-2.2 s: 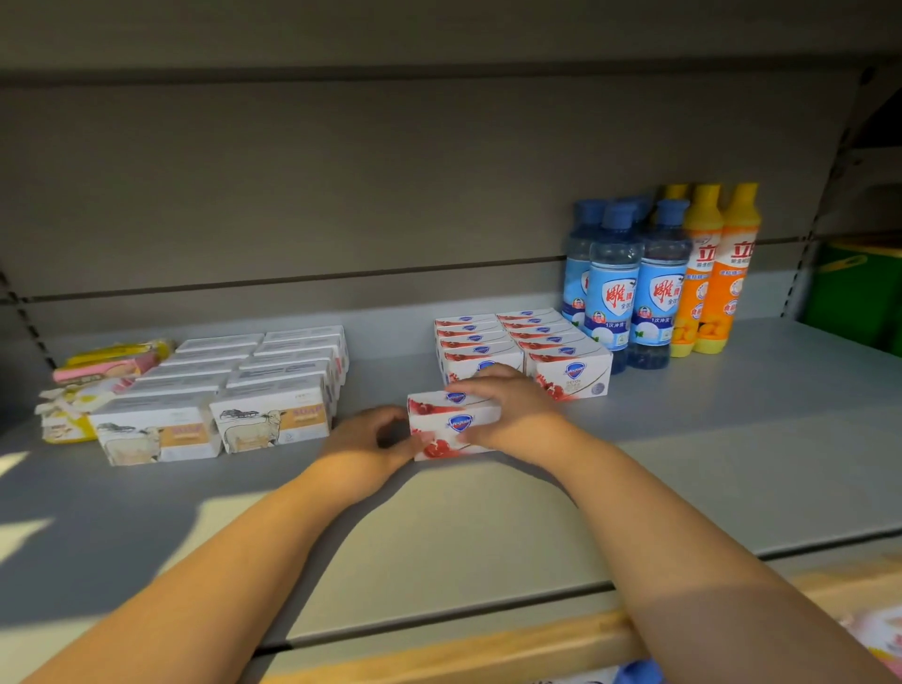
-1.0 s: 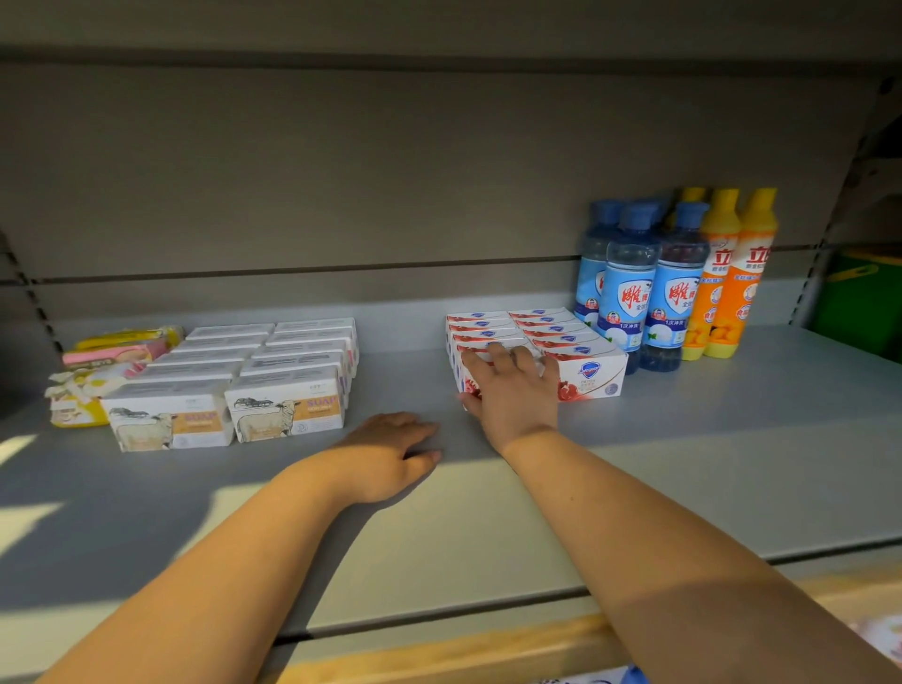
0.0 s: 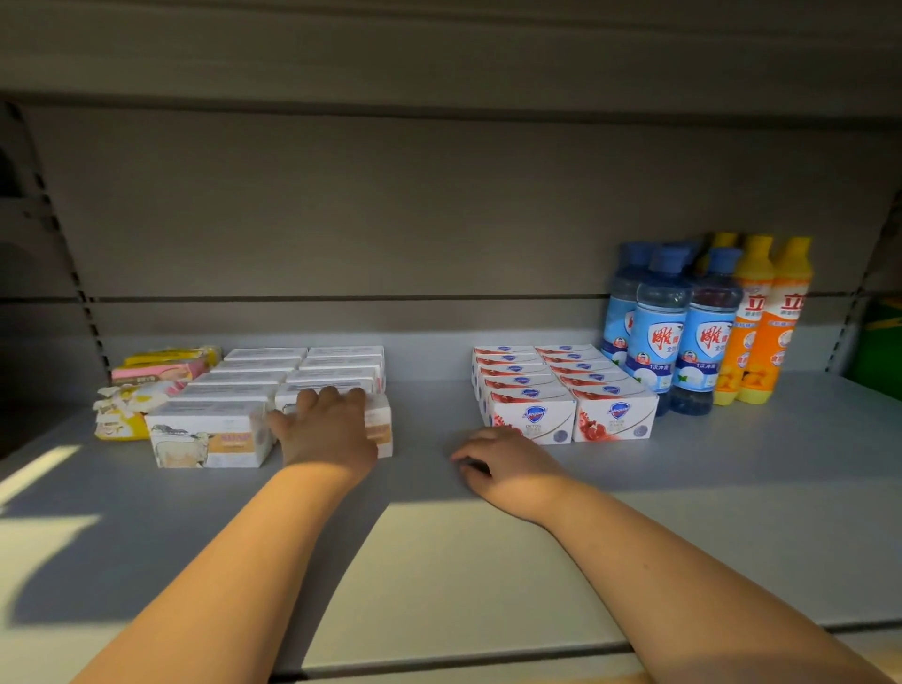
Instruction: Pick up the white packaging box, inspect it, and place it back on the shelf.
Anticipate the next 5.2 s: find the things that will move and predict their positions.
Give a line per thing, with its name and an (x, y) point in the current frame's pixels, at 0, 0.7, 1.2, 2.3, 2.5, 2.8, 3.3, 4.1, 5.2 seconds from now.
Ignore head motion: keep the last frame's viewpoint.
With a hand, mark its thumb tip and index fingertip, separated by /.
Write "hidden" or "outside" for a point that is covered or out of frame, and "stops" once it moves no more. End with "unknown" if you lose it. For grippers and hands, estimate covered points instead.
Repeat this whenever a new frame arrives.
white soap box with orange band: (335, 426) (410, 392) (461, 380) (470, 429) (445, 389) (462, 410) (453, 401) (502, 431) (443, 442)
left hand: (362, 430)/(358, 393) (398, 348)/(404, 375) (403, 363)/(429, 383) (469, 464)/(467, 384) (449, 388)/(423, 371) (429, 383)/(462, 424) (429, 401)/(460, 438) (500, 453)/(506, 414) (415, 448)/(430, 470)
right hand: (462, 461)/(447, 454) (427, 452)/(422, 431) (482, 409)/(482, 369) (486, 395)/(474, 413) (497, 361)/(462, 400) (460, 442)/(481, 337) (443, 438)/(486, 327) (499, 383)/(484, 389) (432, 455)/(440, 421)

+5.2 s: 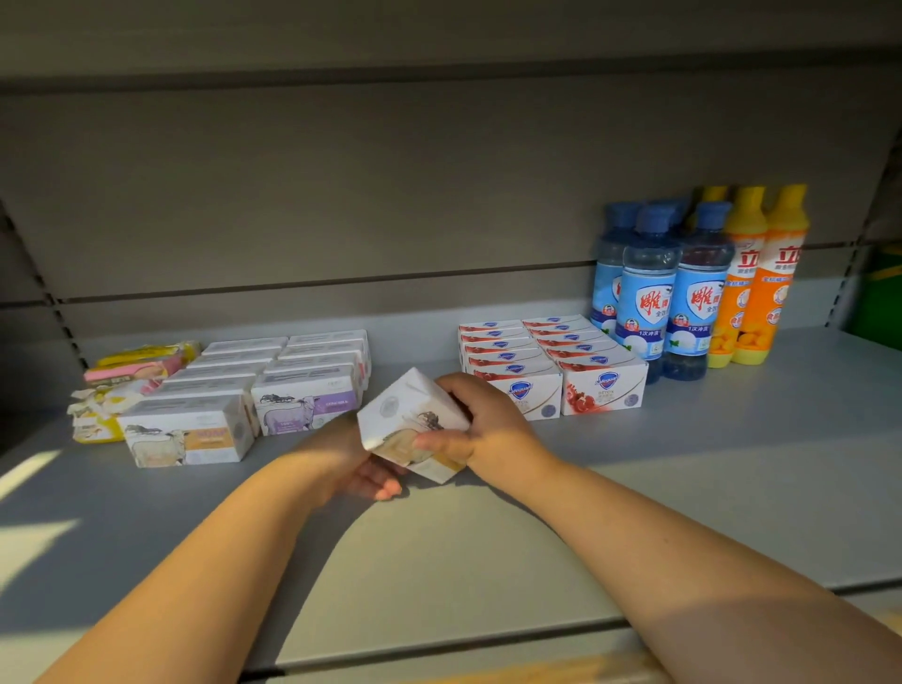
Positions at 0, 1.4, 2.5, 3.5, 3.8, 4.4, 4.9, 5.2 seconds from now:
white soap box with orange band: (416, 426) (403, 353) (419, 341) stops
white soap box with purple band: (306, 401) (306, 401) (313, 403) (444, 391) (436, 385) (456, 389) (425, 384) (459, 377)
left hand: (396, 433)/(413, 454) (346, 449)/(356, 424) (325, 453)/(320, 468) (444, 436)/(410, 373) (438, 395)/(409, 359) (436, 412)/(425, 377) (383, 352)/(399, 364) (443, 416)/(424, 350)
right hand: (408, 440)/(416, 404) (396, 343)/(396, 323) (343, 415)/(354, 372) (477, 375)/(486, 346) (449, 392)/(474, 341) (500, 340)/(486, 386) (433, 416)/(465, 328) (494, 344)/(480, 365)

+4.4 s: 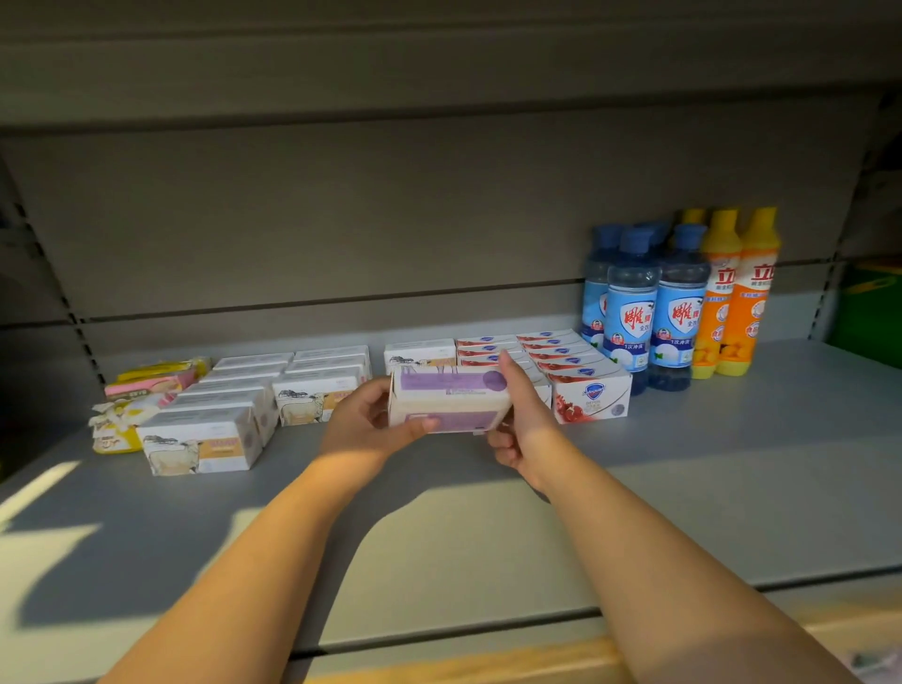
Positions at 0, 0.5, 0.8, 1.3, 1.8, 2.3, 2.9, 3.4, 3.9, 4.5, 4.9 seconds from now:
white soap box with purple band: (450, 399) (421, 395) (451, 388) (421, 377) (409, 410) (419, 387) (491, 404) (422, 390) (428, 404) (423, 414) (405, 439)
left hand: (432, 421)/(422, 388) (384, 365)/(399, 377) (438, 424)/(421, 363) (376, 372)/(404, 377) (432, 417)/(467, 448) (396, 370)/(383, 354) (508, 450)/(484, 362) (378, 361)/(396, 369) (397, 383)/(412, 406) (400, 444)/(402, 389) (403, 465)/(389, 454)
right hand: (491, 354)/(479, 397) (429, 424)/(458, 343) (486, 358)/(473, 377) (442, 388)/(448, 353) (395, 431)/(442, 338) (417, 433)/(451, 375) (476, 462)/(487, 411) (411, 430)/(449, 359) (441, 385)/(450, 362) (457, 420)/(427, 400) (421, 440)/(408, 392)

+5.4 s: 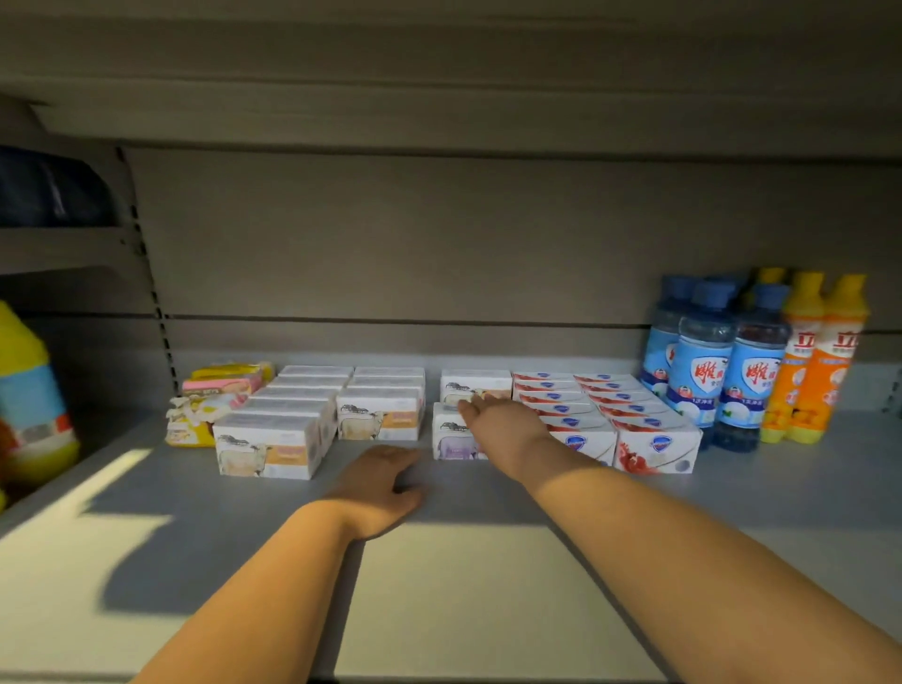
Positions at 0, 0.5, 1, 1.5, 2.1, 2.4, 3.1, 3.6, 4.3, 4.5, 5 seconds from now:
white soap box with purple band: (472, 432) (464, 405) (460, 403) (480, 400) stops
white soap box with orange band: (379, 416) (379, 416) (379, 416) (372, 413) (442, 429) (442, 442) (434, 432) (414, 427) (447, 446) (438, 445) (437, 444)
left hand: (427, 480)/(426, 456) (395, 466)/(399, 462) (398, 466)/(403, 455) (392, 459)/(403, 460) (415, 438)/(417, 403) (424, 435)/(434, 430) (383, 392)/(417, 399) (376, 386)/(407, 380) (439, 454)/(424, 408) (429, 424)/(416, 415) (396, 396)/(425, 425)
right hand: (495, 428)/(464, 389) (491, 410)/(466, 372) (484, 412)/(466, 362) (395, 428)/(406, 394) (465, 426)/(486, 406) (465, 418)/(483, 402) (448, 454)/(444, 413) (448, 448)/(425, 432) (465, 438)/(451, 474) (471, 414)/(435, 473) (448, 445)/(447, 420)

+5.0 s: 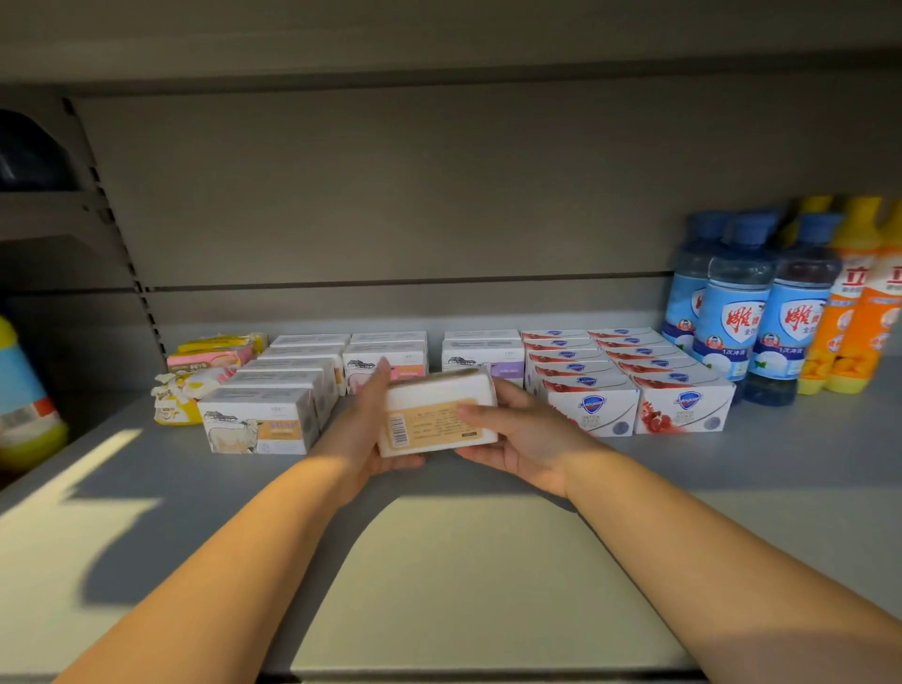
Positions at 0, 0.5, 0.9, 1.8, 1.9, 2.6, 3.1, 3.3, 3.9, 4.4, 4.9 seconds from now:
white soap box with orange band: (438, 412) (421, 399) (421, 393) (432, 381) (424, 388) (478, 407) (436, 384) (432, 387) (451, 435) (466, 387) (474, 378)
left hand: (392, 362)/(427, 392) (410, 374)/(428, 375) (397, 363)/(399, 364) (395, 360)/(431, 393) (382, 352)/(404, 395) (459, 446)/(456, 386) (404, 369)/(407, 374) (394, 366)/(398, 383) (442, 444)/(401, 420) (429, 461)/(405, 419) (430, 464)/(405, 417)
right hand: (452, 412)/(450, 385) (453, 429)/(441, 355) (461, 431)/(438, 382) (419, 404)/(428, 359) (434, 392)/(433, 376) (506, 383)/(502, 329) (447, 400)/(450, 362) (439, 414)/(451, 374) (460, 451)/(440, 379) (488, 393)/(459, 348) (498, 383)/(471, 338)

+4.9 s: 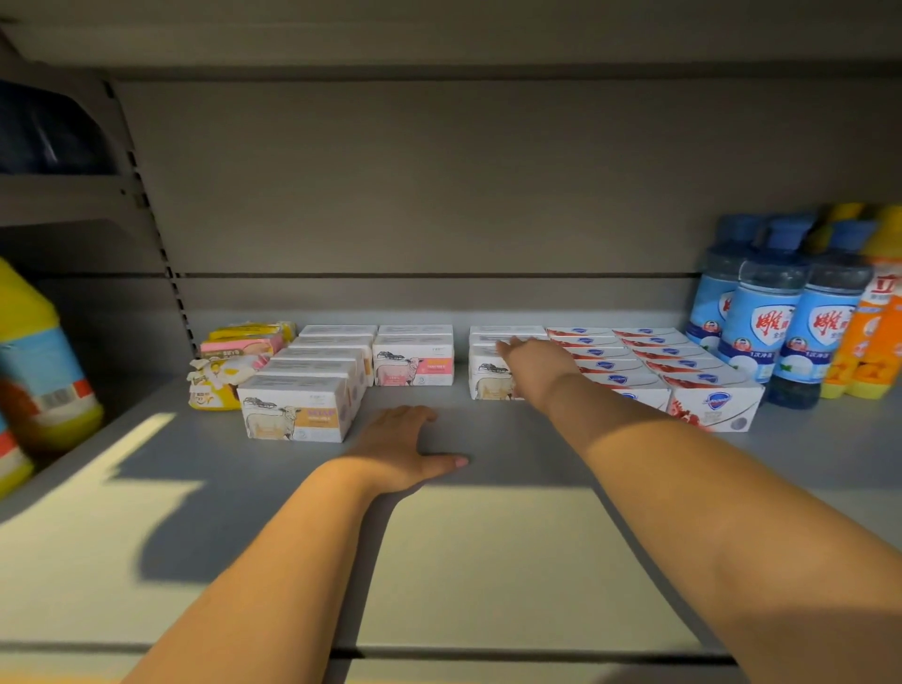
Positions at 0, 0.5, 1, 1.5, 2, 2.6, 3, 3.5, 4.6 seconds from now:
white soap box with orange band: (507, 372) (527, 359) stops
white soap box with pink band: (413, 361) (413, 361) (403, 361) (499, 373) (568, 417) (603, 413) (588, 389) (574, 421) (627, 383)
left hand: (463, 455)/(435, 409) (444, 435)/(412, 421) (428, 425)/(413, 423) (425, 422)/(412, 426) (487, 360)/(503, 380) (558, 463)/(545, 364) (528, 380)/(522, 374) (508, 379)/(505, 374) (580, 392)/(569, 373)
right hand: (525, 378)/(498, 333) (474, 377)/(462, 318) (422, 373)/(431, 336) (493, 389)/(520, 371) (541, 421)/(576, 396) (588, 381)/(586, 377) (566, 384)/(568, 360) (579, 373)/(569, 414) (610, 357)/(561, 388)

